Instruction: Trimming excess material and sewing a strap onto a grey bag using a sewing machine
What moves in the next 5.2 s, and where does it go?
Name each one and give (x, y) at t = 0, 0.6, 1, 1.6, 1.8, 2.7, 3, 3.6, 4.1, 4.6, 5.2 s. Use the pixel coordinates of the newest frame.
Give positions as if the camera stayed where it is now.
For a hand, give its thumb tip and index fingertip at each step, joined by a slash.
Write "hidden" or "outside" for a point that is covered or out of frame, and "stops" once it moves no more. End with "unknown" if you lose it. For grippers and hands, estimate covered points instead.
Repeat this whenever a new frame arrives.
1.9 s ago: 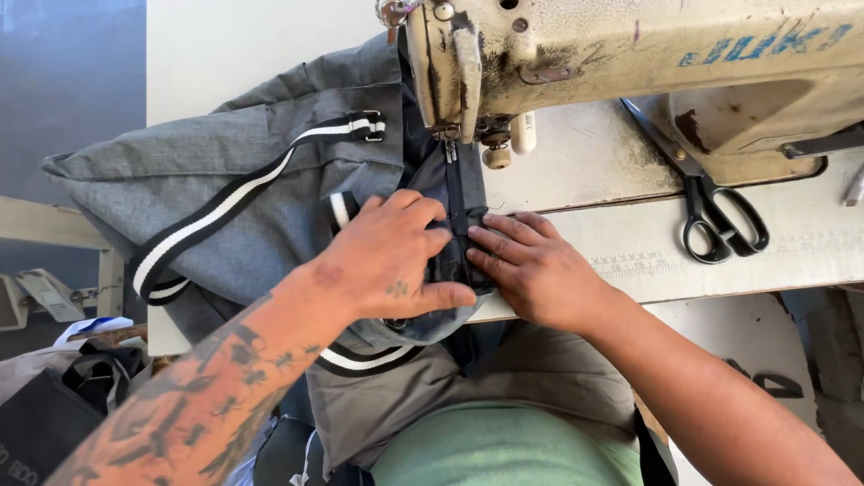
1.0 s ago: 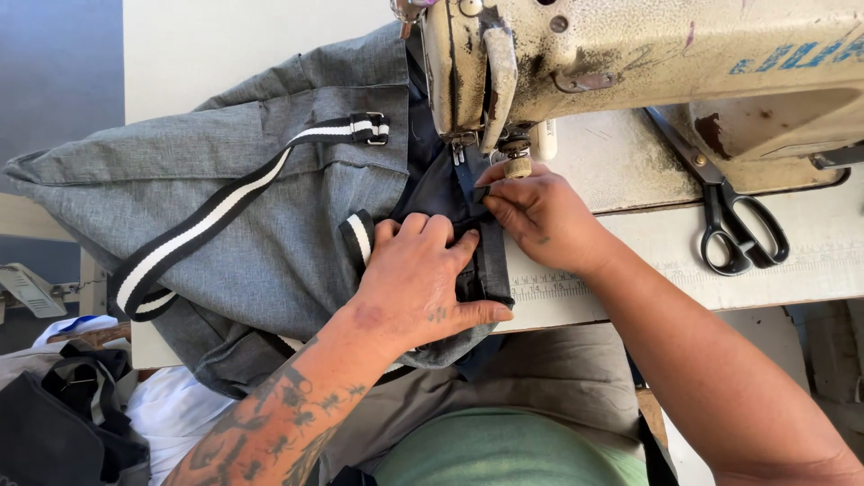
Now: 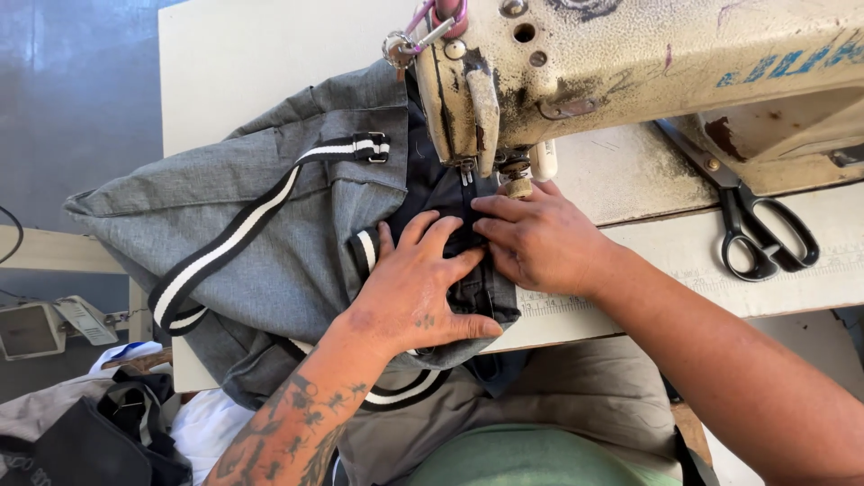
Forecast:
grey bag with striped straps: (308, 236) (298, 206) (304, 211) (302, 222) (303, 222) (300, 207) (299, 190) (291, 185) (289, 181) (284, 175) (282, 178)
left hand: (501, 338)/(474, 260) (428, 244)/(443, 235) (453, 269)/(451, 262) (480, 259)/(460, 209) (480, 260)/(461, 213) (464, 259)/(458, 210) (461, 243)/(457, 194) (483, 215)/(454, 154) (480, 209)/(451, 127) (481, 218)/(446, 128) (480, 218)/(448, 125)
right hand: (488, 244)/(479, 229) (516, 207)/(478, 193) (504, 226)/(477, 203) (515, 227)/(471, 204) (517, 230)/(474, 205) (512, 223)/(473, 200) (506, 214)/(470, 186) (499, 203)/(467, 184) (712, 203)/(710, 207) (783, 199)/outside (786, 198)/outside

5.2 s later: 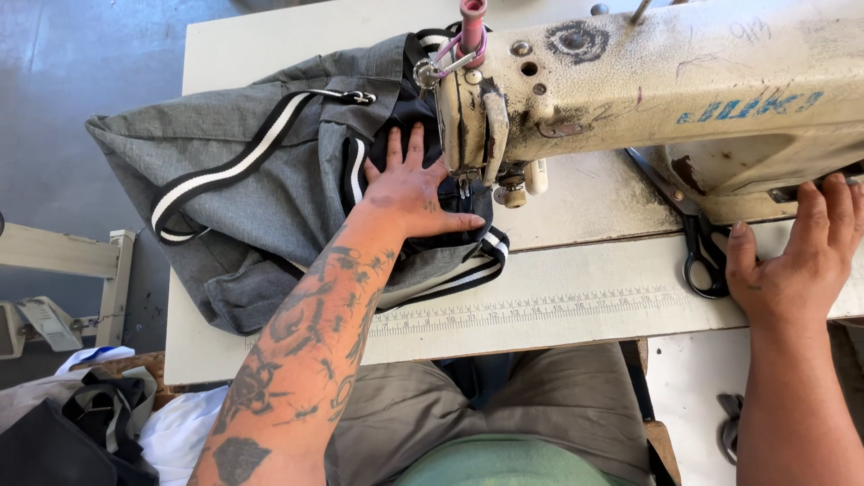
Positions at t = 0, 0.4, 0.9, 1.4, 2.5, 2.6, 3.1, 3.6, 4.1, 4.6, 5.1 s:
grey bag with striped straps: (305, 175) (303, 185) (303, 189) (302, 182) (302, 190) (302, 189) (303, 195) (238, 215) (251, 242) (252, 237) (238, 298)
left hand: (484, 223)/(458, 142) (482, 228)/(454, 144) (484, 235)/(455, 148) (483, 227)/(456, 145) (483, 234)/(454, 150) (483, 235)/(453, 152) (493, 239)/(459, 155) (409, 247)/(377, 166) (328, 232)/(313, 231) (352, 238)/(320, 185) (298, 247)/(262, 214)
right hand: (746, 222)/(809, 186) (745, 221)/(772, 196) (740, 223)/(801, 186) (748, 228)/(798, 193) (753, 218)/(776, 199) (754, 216)/(778, 197) unknown

